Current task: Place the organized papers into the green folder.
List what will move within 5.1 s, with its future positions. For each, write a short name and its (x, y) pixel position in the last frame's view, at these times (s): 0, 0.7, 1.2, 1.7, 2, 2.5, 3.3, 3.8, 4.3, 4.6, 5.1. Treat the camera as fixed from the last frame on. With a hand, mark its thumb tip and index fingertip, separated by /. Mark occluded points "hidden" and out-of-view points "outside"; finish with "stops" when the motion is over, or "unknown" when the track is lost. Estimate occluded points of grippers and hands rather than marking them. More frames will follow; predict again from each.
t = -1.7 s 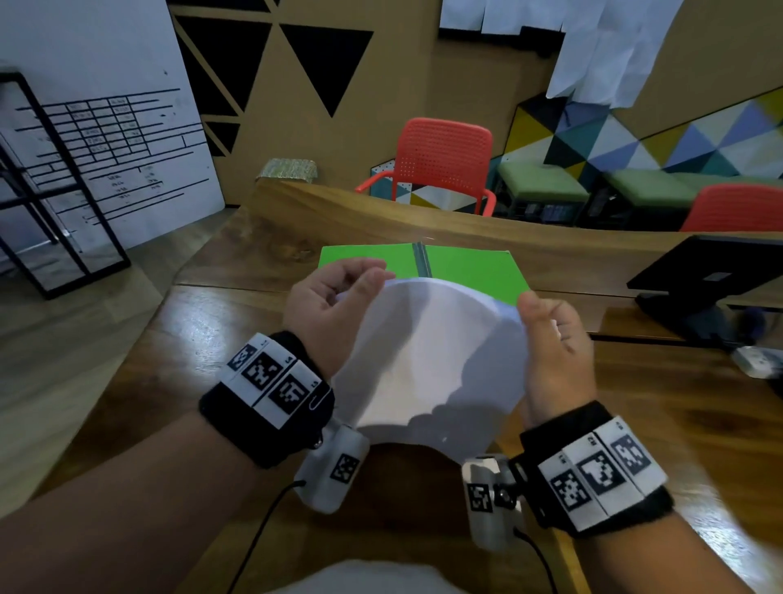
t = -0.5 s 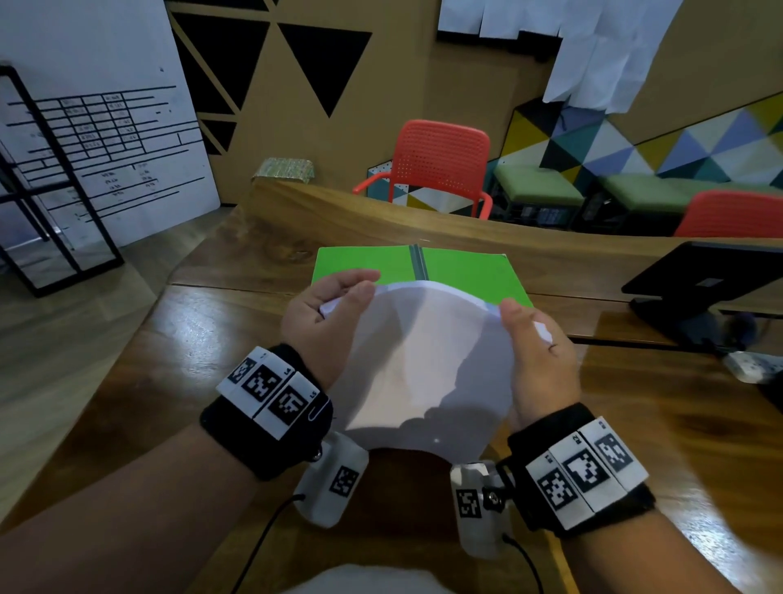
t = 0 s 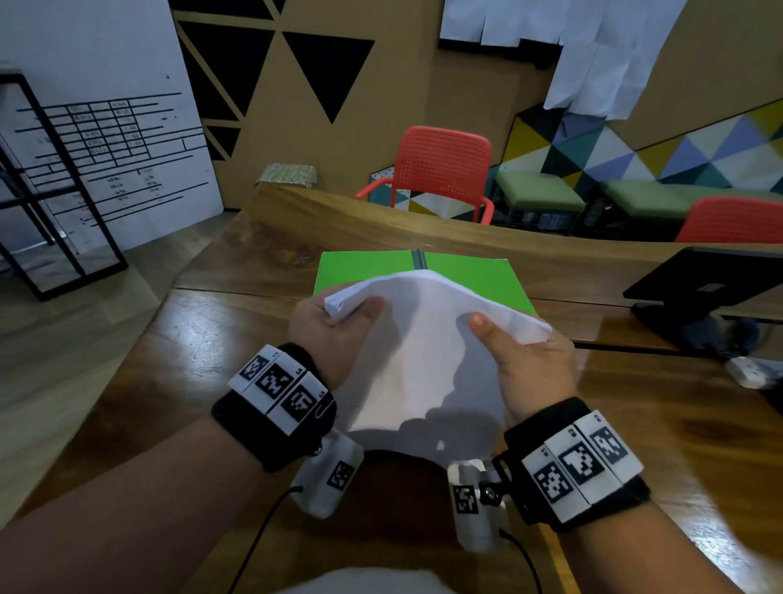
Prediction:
stack of white papers: (425, 365) (423, 388) (414, 354) (407, 383) (409, 384) (406, 397) (425, 368) (419, 365) (419, 365) (419, 373) (417, 359)
left hand: (376, 296)/(376, 285) (424, 341)/(407, 346) (323, 322)/(322, 329) (322, 329)/(326, 335) (355, 342)/(337, 341) (333, 361)/(318, 352) (395, 319)/(360, 340) (375, 312)/(375, 300) (373, 304)/(374, 278) (371, 298)/(384, 292) (365, 297)/(366, 299)
right hand: (467, 321)/(480, 317) (446, 311)/(461, 331) (509, 345)/(505, 341) (510, 344)/(511, 369) (488, 353)/(500, 351) (477, 379)/(497, 365) (480, 355)/(498, 346) (465, 324)/(494, 324) (476, 310)/(493, 312) (494, 302)/(494, 320) (467, 318)/(478, 313)

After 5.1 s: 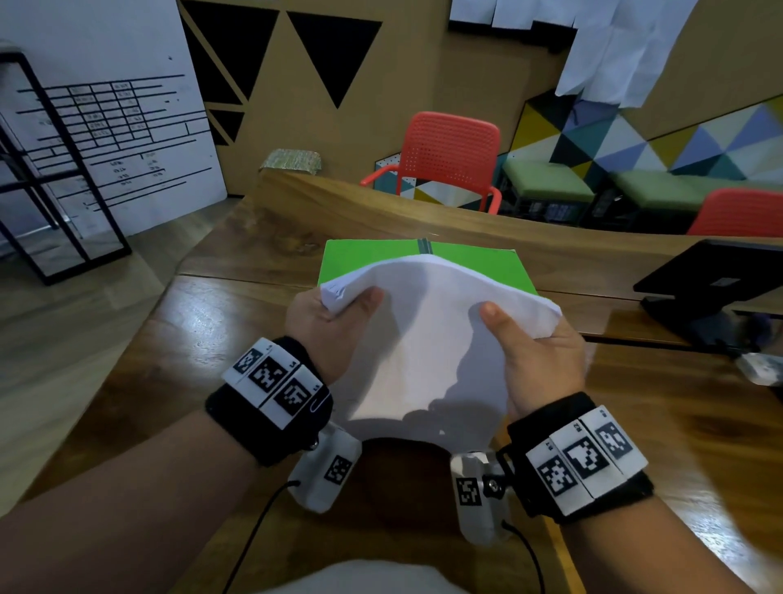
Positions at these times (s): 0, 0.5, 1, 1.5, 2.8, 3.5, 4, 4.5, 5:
stack of white papers: (426, 350) (429, 350) (429, 342) (431, 276) (446, 279) (448, 292) (467, 342) (447, 407) (444, 424)
green folder: (427, 255) (427, 255) (427, 255) (427, 255) (377, 279) (382, 265) (387, 314) (373, 395) (359, 413)
left hand: (373, 286)/(374, 288) (384, 316)/(381, 315) (383, 344)/(374, 349) (387, 255)/(375, 255) (329, 340)/(312, 335) (347, 281)/(330, 275) (353, 277)/(353, 282) (364, 320)/(363, 285) (321, 327)/(316, 330)
right hand: (478, 309)/(490, 305) (470, 319)/(480, 306) (465, 338)/(482, 321) (446, 337)/(456, 318) (460, 312)/(467, 303) (465, 320)/(473, 313) (493, 367)/(504, 367) (481, 434)/(494, 447) (481, 452)/(495, 447)

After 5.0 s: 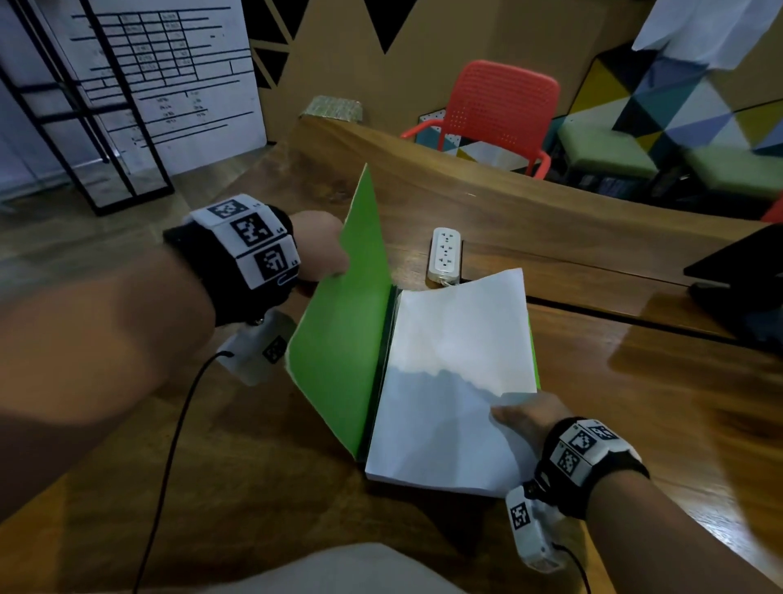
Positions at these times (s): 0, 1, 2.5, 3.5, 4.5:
stack of white papers: (455, 382) (428, 398) stops
green folder: (365, 343) (338, 361) (350, 364) (351, 366) (352, 372)
left hand: (341, 267)/(336, 269) (345, 274)/(342, 271) (377, 283)/(375, 279) stops
right hand: (488, 413)/(504, 411) (457, 429)/(470, 424) (485, 434)/(500, 386) (492, 408)/(495, 417) (423, 511)/(419, 434)

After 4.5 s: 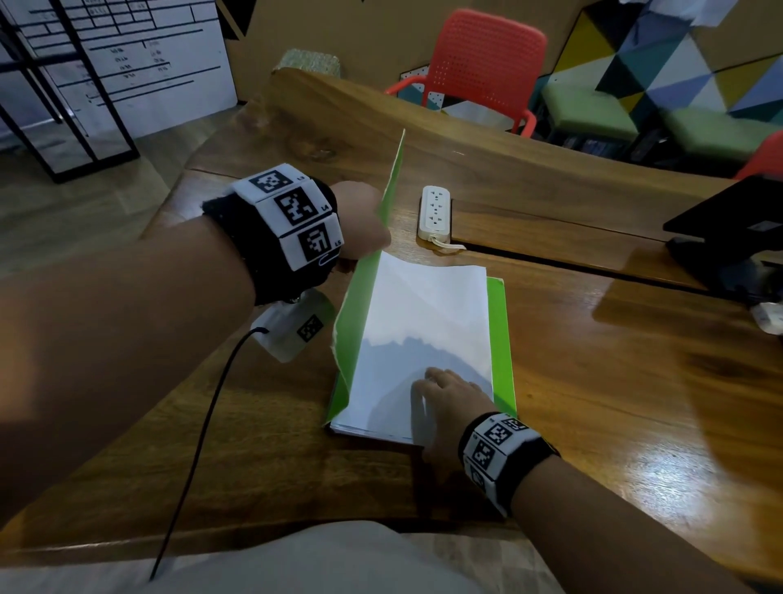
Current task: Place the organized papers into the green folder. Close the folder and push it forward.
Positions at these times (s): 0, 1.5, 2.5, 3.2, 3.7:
green folder: (356, 316) (440, 352) (409, 347) (355, 221) (362, 210)
left hand: (375, 233)/(372, 232) (381, 465)/(401, 354) (337, 352)/(320, 351) (300, 229)/(285, 235) (309, 220)/(290, 227)
right hand: (422, 452)/(415, 385) (505, 401)/(511, 398) (479, 392)/(475, 382) (416, 252)/(411, 251) (410, 244)/(423, 233)

